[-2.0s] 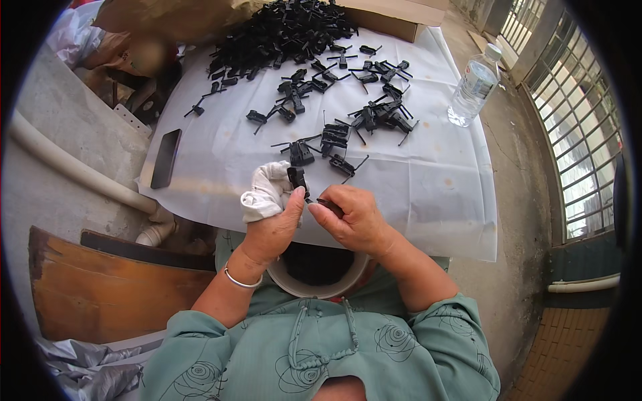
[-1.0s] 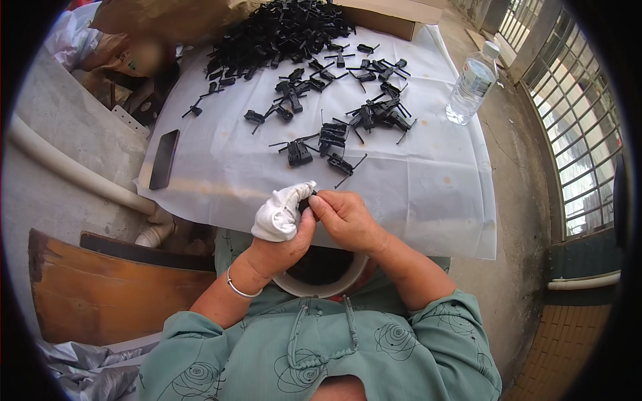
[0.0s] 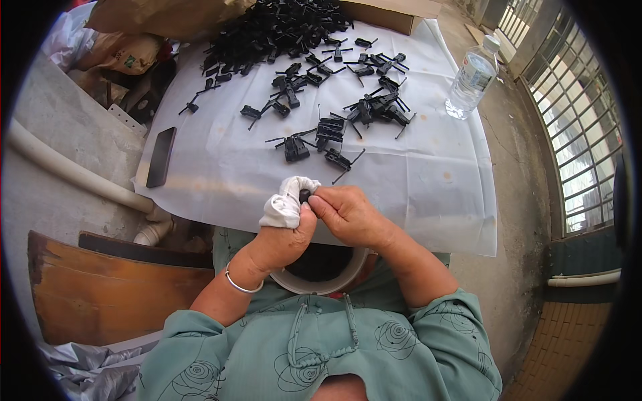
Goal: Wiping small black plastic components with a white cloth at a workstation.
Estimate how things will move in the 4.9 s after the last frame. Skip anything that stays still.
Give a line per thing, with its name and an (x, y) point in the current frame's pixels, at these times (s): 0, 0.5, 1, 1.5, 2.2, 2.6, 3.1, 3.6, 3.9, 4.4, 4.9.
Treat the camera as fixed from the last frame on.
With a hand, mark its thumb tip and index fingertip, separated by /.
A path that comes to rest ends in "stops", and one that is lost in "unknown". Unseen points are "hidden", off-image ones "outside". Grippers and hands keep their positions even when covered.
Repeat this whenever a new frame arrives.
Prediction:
black plastic clip: (338, 159) (331, 159) (318, 193) (309, 190) (302, 198) (292, 188) (303, 199) (302, 200) (295, 199) (306, 224) hidden
black plastic clip: (328, 136) (328, 136) (328, 136) (328, 136) (328, 136) (328, 136) (328, 136) (328, 136) (328, 136) (318, 144) (304, 196)
left hand: (309, 205)/(312, 186) (309, 206)/(308, 190) (313, 194)/(317, 181) (310, 199)/(308, 182) (309, 205)/(306, 183) (291, 187)/(298, 173) (305, 206)/(313, 182) (302, 211)/(309, 194) (301, 212)/(307, 189) (299, 201)/(296, 176) (307, 203)/(311, 183)
right hand: (311, 203)/(319, 210) (357, 165)/(361, 162) (317, 188)/(326, 188) (317, 193)/(322, 198) (310, 191)/(317, 202) (320, 204)/(319, 197) (309, 202)/(317, 205) (306, 205)/(313, 215) (315, 193)/(321, 211) (333, 173)/(337, 169) (312, 190)/(321, 194)

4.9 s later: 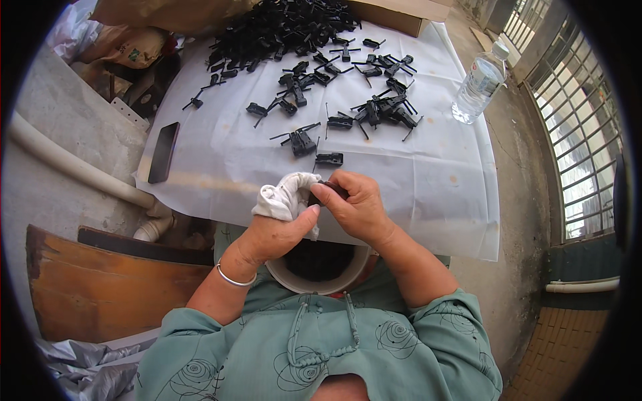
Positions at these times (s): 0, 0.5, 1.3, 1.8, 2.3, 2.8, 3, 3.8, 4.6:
black plastic clip: (314, 196) (308, 195) (301, 193) hidden hidden hidden hidden hidden hidden
black plastic clip: (329, 159) (329, 159) (329, 159) (329, 159) (325, 188) (315, 188) (311, 189) (298, 188) (309, 213)
left hand: (313, 203)/(318, 182) (311, 203)/(311, 180) (305, 205)/(313, 185) (300, 211)/(305, 193) (313, 198)/(322, 175) (314, 200)/(315, 177) (313, 202)/(313, 180) (302, 195)/(305, 172) (309, 216)/(311, 195)
right hand: (319, 190)/(328, 194) (313, 194)/(317, 205) (315, 203)/(321, 206) (325, 183)/(334, 185) (330, 198)/(329, 176) (320, 187)/(327, 192) (317, 192)/(325, 201) (320, 199)/(321, 190) (318, 201)/(328, 214)

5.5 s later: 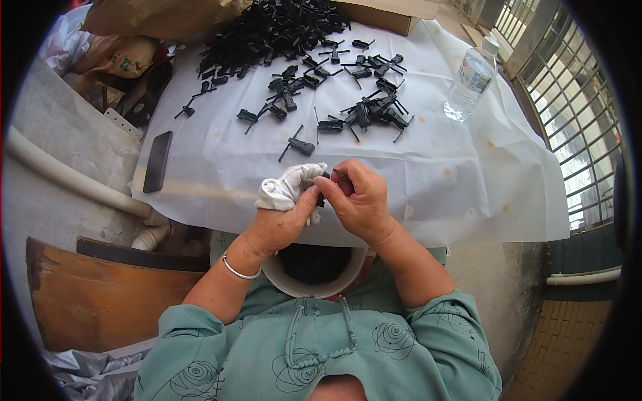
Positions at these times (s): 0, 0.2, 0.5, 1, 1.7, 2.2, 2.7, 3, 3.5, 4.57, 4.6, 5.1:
small dark trimming knife: (339, 180) (339, 181) (336, 188) (333, 198) hidden hidden (342, 169) (345, 183) (343, 188) hidden hidden (332, 187)
black plastic clip: (320, 188) (318, 192) (314, 187) (294, 178) (299, 188) (305, 228) hidden hidden hidden hidden hidden hidden
black plastic clip: (302, 146) (302, 146) (302, 146) (302, 146) (302, 146) (302, 146) (322, 164) (320, 191) (318, 188) (310, 192) (311, 190) (299, 183)
left hand: (317, 189)/(318, 170) (318, 196)/(323, 179) (315, 197)/(314, 174) (299, 186)/(296, 161) (305, 201)/(312, 185) (296, 213)/(301, 190) (316, 171)/(317, 158) (294, 170)/(297, 160) (313, 189)/(315, 173) (315, 200)/(314, 176) (314, 200)/(315, 176) (307, 193)/(304, 172)
right hand: (318, 184)/(331, 181) (322, 179)/(332, 186) (320, 187)/(327, 198) (321, 197)/(321, 190) (315, 195)/(323, 201) (319, 204)/(329, 217) (329, 169)/(335, 161) (332, 186)/(327, 173) (322, 189)/(330, 182) (317, 193)/(318, 205) (316, 193)/(317, 205) (318, 192)/(318, 197)

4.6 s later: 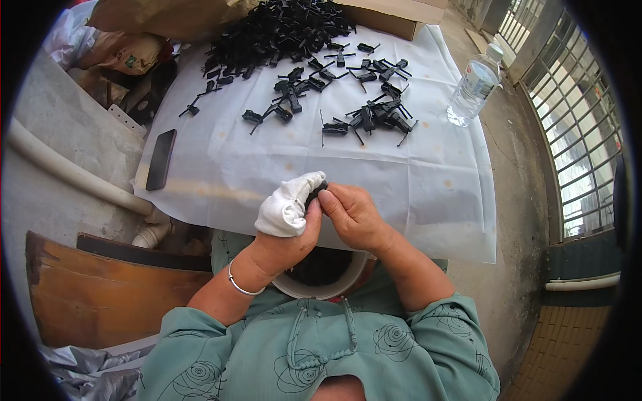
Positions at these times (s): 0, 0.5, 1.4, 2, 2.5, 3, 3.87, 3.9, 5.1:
black plastic clip: (315, 191) (304, 184) (304, 194) (308, 194) (306, 201) (308, 213) hidden hidden hidden
black plastic clip: (335, 128) (335, 128) (335, 128) (335, 128) (335, 128) (335, 128) (355, 137) (356, 136) hidden
bunch of black plastic clips: (379, 115) (379, 115) (379, 115) (379, 115) (379, 115) (379, 115) (349, 153) (349, 153) (317, 159)
left hand: (318, 201)/(319, 178) (311, 195)/(308, 174) (311, 207)/(316, 184) (309, 203)/(317, 186) (307, 212)/(316, 197) (308, 225)/(315, 197) (351, 166)/(366, 143) (348, 165)/(363, 142) (268, 217)/(272, 199)
right hand: (320, 195)/(321, 207) (321, 194)/(321, 199) (320, 202)/(321, 197) (318, 198)/(323, 205) (315, 207)/(320, 215) (320, 201)/(331, 211) (363, 170)/(370, 158) (362, 169)/(369, 156) (272, 204)/(282, 211)

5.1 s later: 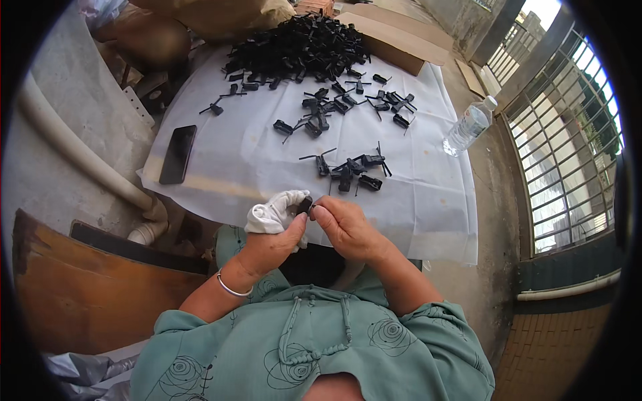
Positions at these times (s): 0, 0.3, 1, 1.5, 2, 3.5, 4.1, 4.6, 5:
black plastic clip: (305, 206) (287, 197) (309, 207) (337, 221) hidden hidden hidden hidden hidden
black plastic clip: (370, 182) (370, 182) (370, 182) (370, 182) (370, 182) (342, 232) (327, 235) (337, 244) (344, 248)
left hand: (306, 219)/(309, 203) (287, 205)/(287, 185) (311, 213)/(317, 194) (337, 231)/(345, 214) (337, 237)/(340, 214) (339, 243)/(340, 226) (327, 243)/(327, 223) (337, 254)/(343, 235) (339, 256)/(345, 239)
right hand: (314, 207)/(319, 214) (290, 199)/(295, 211) (327, 221)/(326, 214) (349, 227)/(351, 233) (365, 199)/(371, 200) (350, 237)/(353, 240) (340, 251)/(342, 251) (343, 247)/(347, 250) (341, 251)/(341, 257)

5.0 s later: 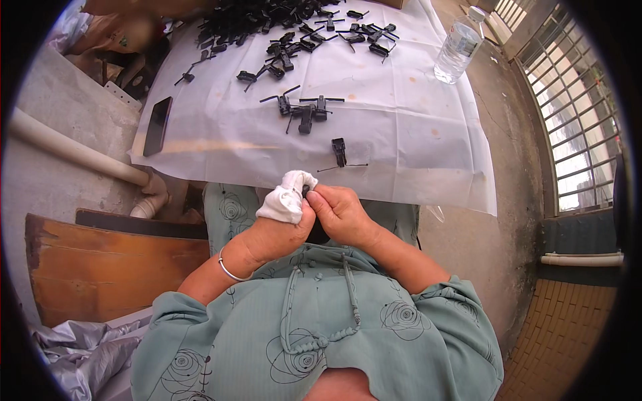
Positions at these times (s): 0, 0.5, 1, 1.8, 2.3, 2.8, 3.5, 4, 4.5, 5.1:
left hand: (305, 202)/(312, 182) (311, 202)/(319, 183) (317, 189)/(313, 162) (299, 188)/(302, 183) (294, 216)/(299, 212) (320, 223)/(325, 219) (331, 218)/(334, 213) (327, 231)/(328, 224) (312, 234)/(313, 226) (301, 151)/(298, 133)
right hand: (309, 197)/(312, 205) (314, 194)/(319, 204) (358, 172)/(364, 168) (349, 180)/(352, 177) (367, 199)/(372, 189) (359, 202)/(362, 193) (349, 201)/(352, 194) (359, 211)/(363, 202) (349, 212)/(350, 209) (331, 167)/(336, 158)

